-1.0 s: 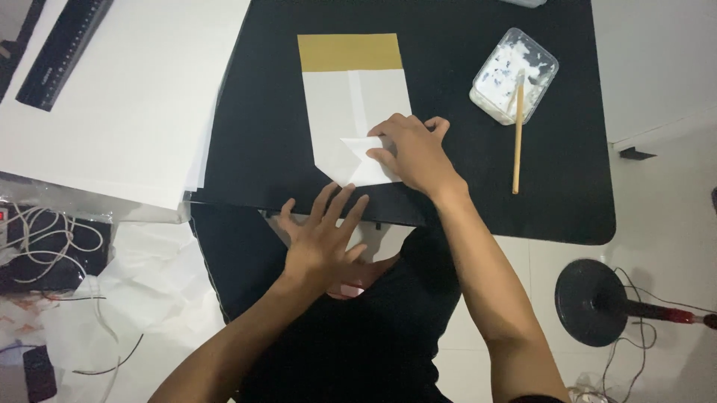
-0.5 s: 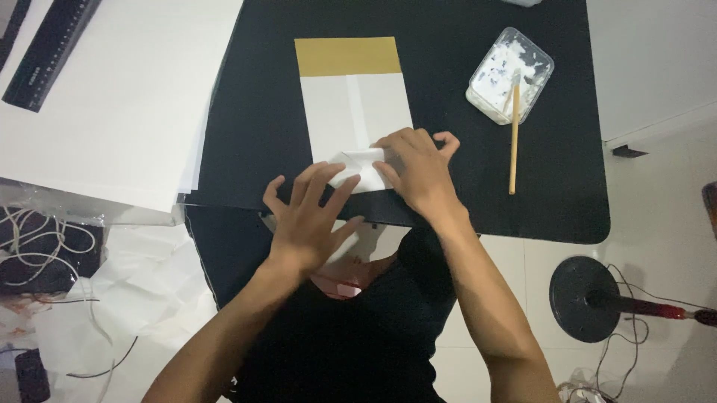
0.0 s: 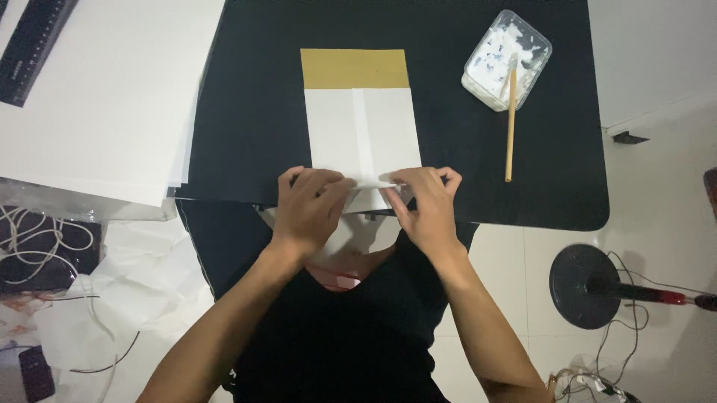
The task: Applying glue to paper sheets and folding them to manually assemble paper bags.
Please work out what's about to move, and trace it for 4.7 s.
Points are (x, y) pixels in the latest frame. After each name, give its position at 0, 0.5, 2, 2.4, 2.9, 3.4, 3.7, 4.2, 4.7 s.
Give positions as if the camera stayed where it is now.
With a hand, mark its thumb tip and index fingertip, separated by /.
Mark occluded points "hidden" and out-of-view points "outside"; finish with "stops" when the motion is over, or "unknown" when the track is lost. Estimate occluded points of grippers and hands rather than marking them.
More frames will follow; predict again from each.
white paper bag with mustard band: (361, 128) (364, 145) (366, 138) (366, 136) stops
wooden-handled glue brush: (511, 119) (511, 119) (511, 119) (511, 119) (522, 109) (593, 111) (547, 151) (492, 198) (545, 187)
left hand: (351, 195)/(346, 188) (350, 227)/(350, 224) (350, 178)/(350, 171) (387, 226)/(369, 182) (368, 217)/(376, 196) (372, 215)/(376, 202) (375, 204)/(372, 184) (373, 190)/(374, 158) (375, 192)/(372, 149)
right hand: (386, 190)/(388, 177) (393, 218)/(395, 217) (378, 214)/(386, 187) (441, 197)/(444, 184) (515, 121)/(528, 108) (634, 125)/(609, 118) (599, 166)/(575, 160) (527, 193)/(506, 194) (583, 195)/(569, 196)

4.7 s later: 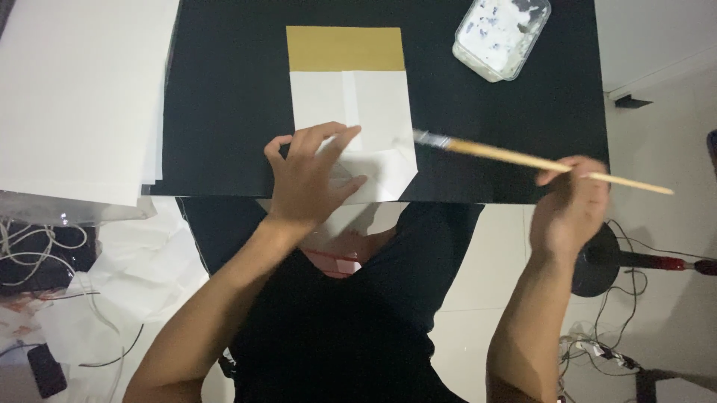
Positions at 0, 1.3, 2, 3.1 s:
white paper bag with mustard band: (351, 113) (353, 116) (349, 141) (264, 237)
wooden-handled glue brush: (542, 163) (511, 87) stops
left hand: (362, 177)/(355, 132) (361, 165)/(351, 154) (363, 221)/(357, 203) (181, 192)/(151, 194)
right hand: (582, 171)/(567, 173) (496, 154)/(547, 110) (371, 230)/(357, 230) (357, 273)/(351, 266)

